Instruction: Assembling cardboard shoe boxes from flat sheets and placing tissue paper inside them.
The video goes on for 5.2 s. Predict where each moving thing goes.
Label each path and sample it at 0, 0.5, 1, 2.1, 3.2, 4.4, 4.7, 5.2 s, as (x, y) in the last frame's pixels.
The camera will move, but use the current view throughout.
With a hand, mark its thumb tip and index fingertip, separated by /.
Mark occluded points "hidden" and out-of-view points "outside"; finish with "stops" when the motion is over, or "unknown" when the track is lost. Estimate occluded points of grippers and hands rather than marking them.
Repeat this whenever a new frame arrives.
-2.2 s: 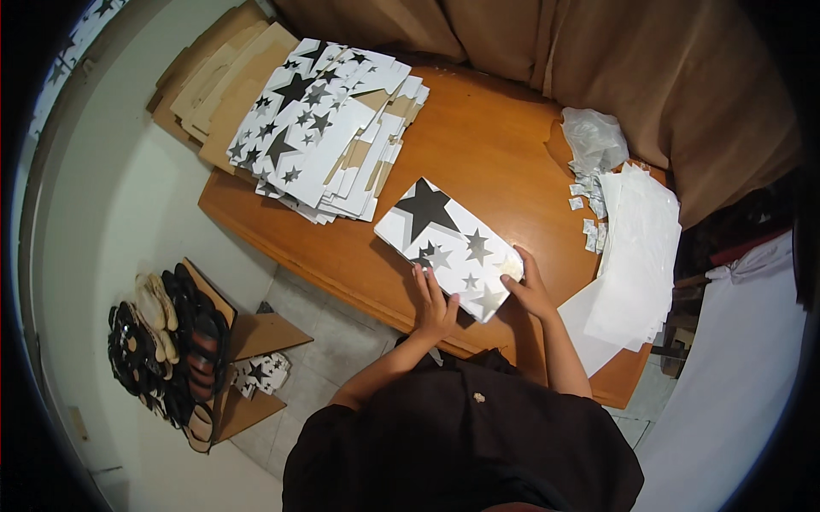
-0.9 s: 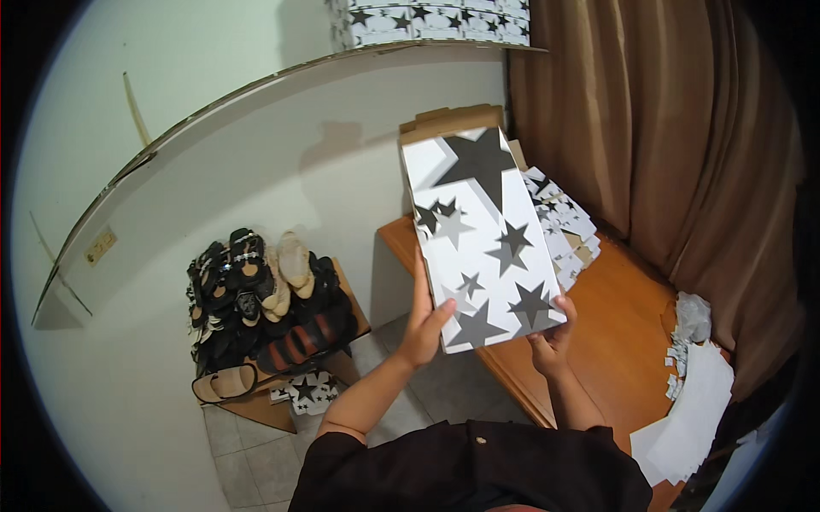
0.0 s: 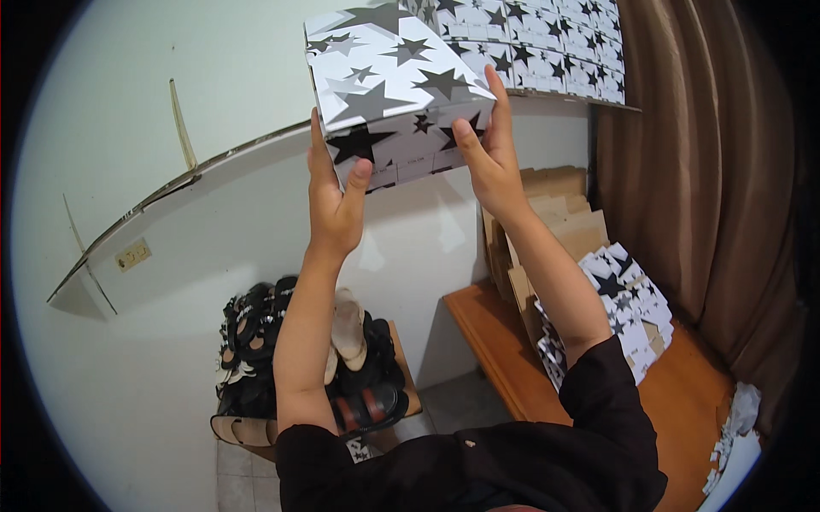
white star-patterned shoe box: (397, 96) (400, 61) (404, 60) (366, 54) (366, 54) hidden hidden hidden
white star-patterned shoe box: (625, 301) (625, 301) (625, 301) (604, 300) (652, 323) (680, 450) (663, 456) (647, 463)
left hand: (370, 163)/(317, 114) (370, 66)/(337, 54) (383, 99)/(365, 77) (543, 350)/(556, 331) (603, 279)/(609, 278) (668, 376)/(673, 382) (664, 377)/(665, 385) (646, 382)/(641, 394)
right hand: (457, 126)/(488, 72) (440, 63)/(444, 24) (413, 111)/(414, 83) (567, 362)/(578, 348) (621, 451)/(637, 449) (693, 505)/(696, 490) (694, 491)/(681, 483) (692, 493)/(680, 485)

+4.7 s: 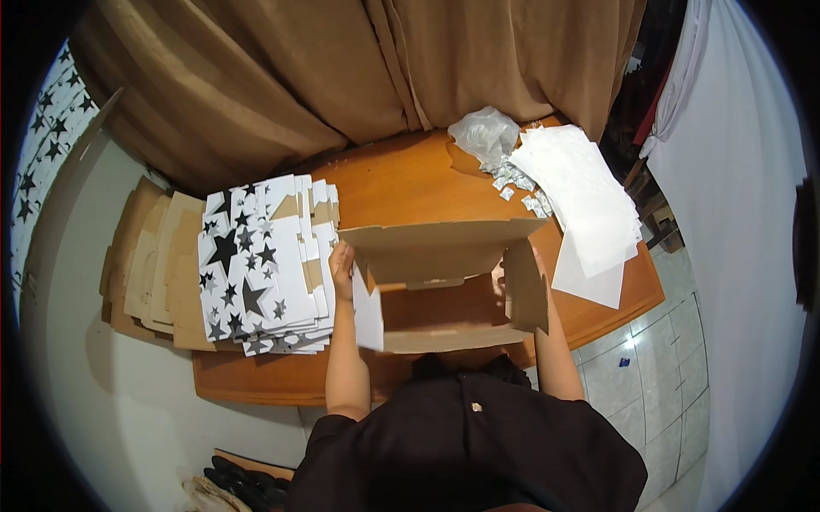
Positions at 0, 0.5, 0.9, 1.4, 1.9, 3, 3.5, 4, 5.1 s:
white star-patterned shoe box: (446, 284) (447, 292) (448, 286) (458, 284) (464, 284) (468, 288) stops
left hand: (346, 247)/(362, 242) (352, 251)/(366, 255) (366, 245)/(381, 255) (354, 262)/(370, 262) (400, 233)/(378, 213) (439, 301)/(425, 242) (452, 311)/(444, 284) (456, 320)/(448, 292) (433, 297)/(409, 265)
right hand: (532, 250)/(506, 260) (532, 251)/(507, 260) (533, 245)/(507, 250) (547, 255)/(540, 246) (529, 291)/(546, 244) (556, 287)/(567, 254) (540, 286)/(541, 257) (519, 291)/(535, 245) (520, 317)/(521, 321)

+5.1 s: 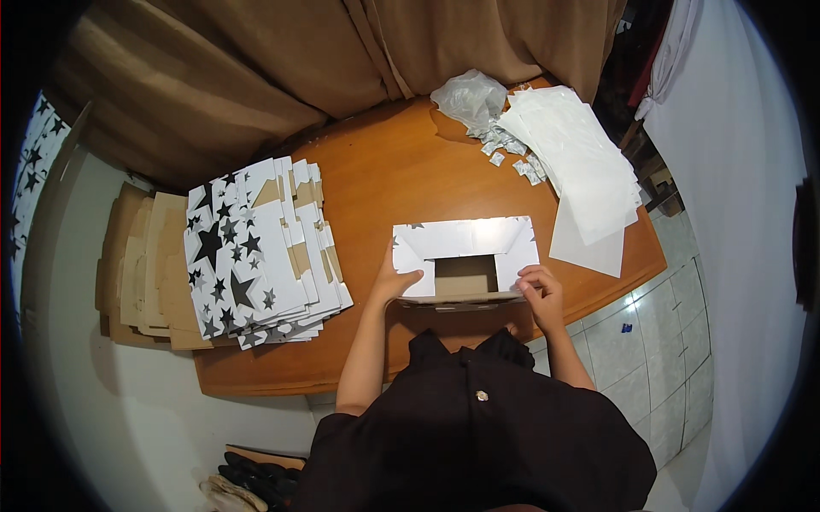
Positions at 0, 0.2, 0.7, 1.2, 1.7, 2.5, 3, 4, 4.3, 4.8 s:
white star-patterned shoe box: (464, 260) (464, 260) (464, 259) (463, 257) (478, 235) (453, 236) (451, 234) (449, 236) (453, 234) (451, 213)
white tissue paper sheet: (586, 233) (586, 233) (586, 233) (586, 233) (586, 233) (586, 233) (586, 233) (584, 224) (559, 215) (497, 220)
left hand: (424, 273)/(398, 239) (411, 261)/(385, 239) (452, 305)/(447, 261) (448, 302)/(448, 266) (435, 257)/(424, 238) (404, 287)/(384, 268) (430, 293)/(423, 285) (406, 282)/(405, 268) (410, 279)/(408, 265) (447, 237)/(454, 242)
right hand: (516, 290)/(518, 295) (519, 284)/(526, 266) (504, 285)/(506, 270) (520, 284)/(530, 263) (537, 278)/(558, 259) (499, 299)/(495, 287) (506, 282)/(506, 273) (547, 258)/(570, 244) (554, 258)/(558, 254) (473, 304)/(460, 275)

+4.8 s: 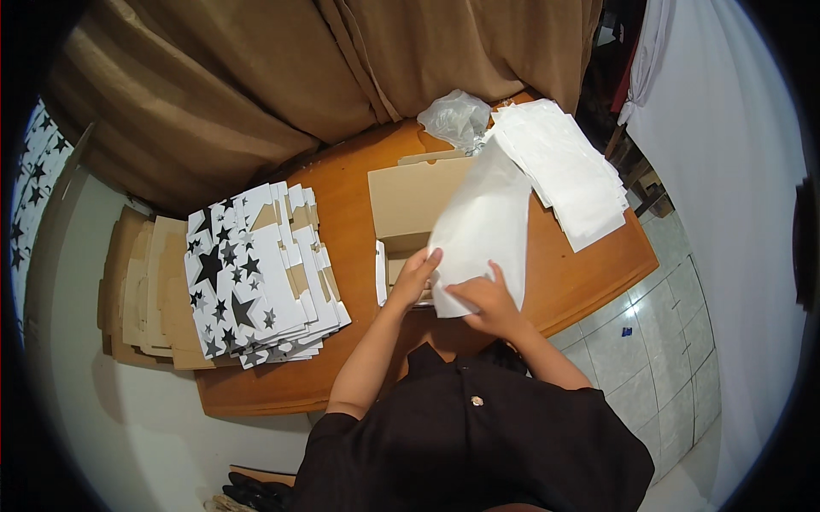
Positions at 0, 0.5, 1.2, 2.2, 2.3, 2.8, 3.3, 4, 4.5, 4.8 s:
white tissue paper sheet: (482, 230) (436, 254) (448, 273) (446, 261) (452, 272) (450, 264) (453, 264) (449, 263) (451, 268) (446, 272)
small silica gel packet: hidden hidden hidden (522, 189) (522, 191) (533, 221) (494, 232) (466, 263) (473, 243) (468, 241)
left hand: (437, 251)/(444, 256) (394, 279)/(378, 258) (443, 288)/(449, 281) (459, 279)/(465, 273) (456, 280)/(462, 272) (435, 298)/(436, 294) (438, 265)/(436, 258) (438, 284)/(436, 279) (441, 251)/(446, 236) (429, 256)/(431, 252)
right hand: (466, 314)/(451, 287) (467, 298)/(466, 280) (519, 214)/(519, 206) (518, 208)/(517, 205) (521, 210)/(521, 208) (546, 225)/(539, 219) (500, 250)/(497, 241) (485, 274)/(478, 276) (486, 266)/(477, 246) (478, 268)/(474, 252)

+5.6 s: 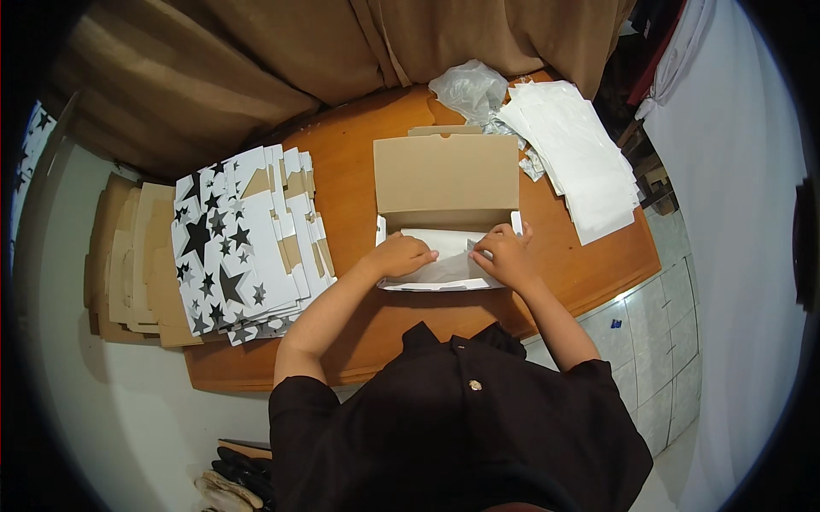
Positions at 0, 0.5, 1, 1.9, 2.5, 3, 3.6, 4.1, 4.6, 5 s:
white star-patterned shoe box: (448, 220) (448, 220) (450, 220) (446, 249) (447, 240) stops
small silica gel packet: (471, 247) (454, 229) (453, 239) hidden hidden hidden hidden hidden hidden hidden
left hand: (432, 263)/(430, 259) (428, 252)/(434, 230) (393, 240)/(385, 221) (425, 288)/(385, 278) (434, 272)/(424, 256) (430, 286)/(424, 266) (429, 285)/(426, 270) (437, 289)/(430, 271) (430, 289)/(425, 275) (430, 287)/(426, 276)
right hand: (474, 258)/(479, 252) (466, 249)/(462, 241) (510, 200)/(524, 179) (490, 276)/(510, 242) (483, 274)/(494, 253) (491, 280)/(493, 265) (486, 286)/(485, 277) (476, 285)/(478, 270) (472, 282)/(470, 274) (472, 279)/(470, 272)

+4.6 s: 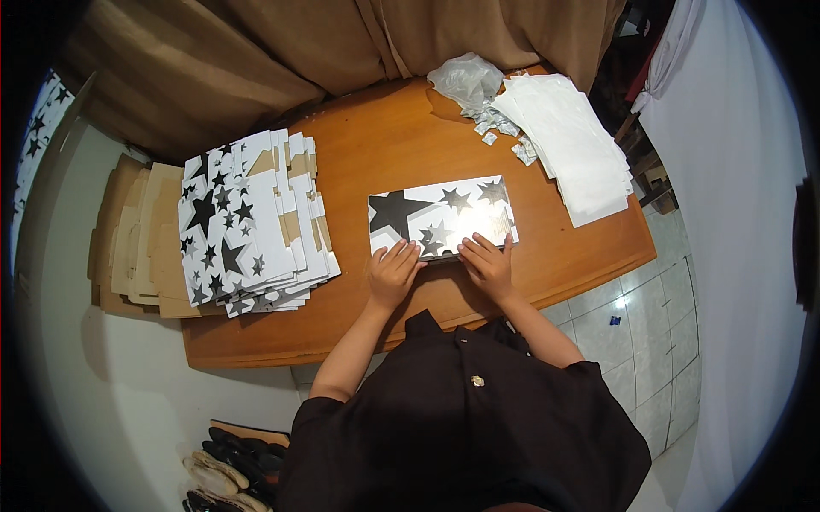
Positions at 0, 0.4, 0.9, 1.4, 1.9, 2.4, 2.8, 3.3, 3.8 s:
white star-patterned shoe box: (442, 219) (443, 219) (444, 219) (440, 216) (444, 227) (434, 245) (430, 257) (208, 373) hidden
left hand: (422, 264)/(417, 250) (422, 263)/(418, 250) (423, 263)/(420, 249) (437, 259)/(434, 246) (431, 264)/(433, 255) (441, 294)/(416, 276) (417, 313)/(392, 278) (268, 495)/(199, 437) unknown
right hand: (463, 259)/(460, 250) (463, 256)/(461, 248) (456, 260)/(458, 248) (455, 258)/(454, 252) (472, 247)/(472, 230) (504, 242)/(502, 237) (488, 321)/(493, 287) (341, 408)/(314, 365) unknown

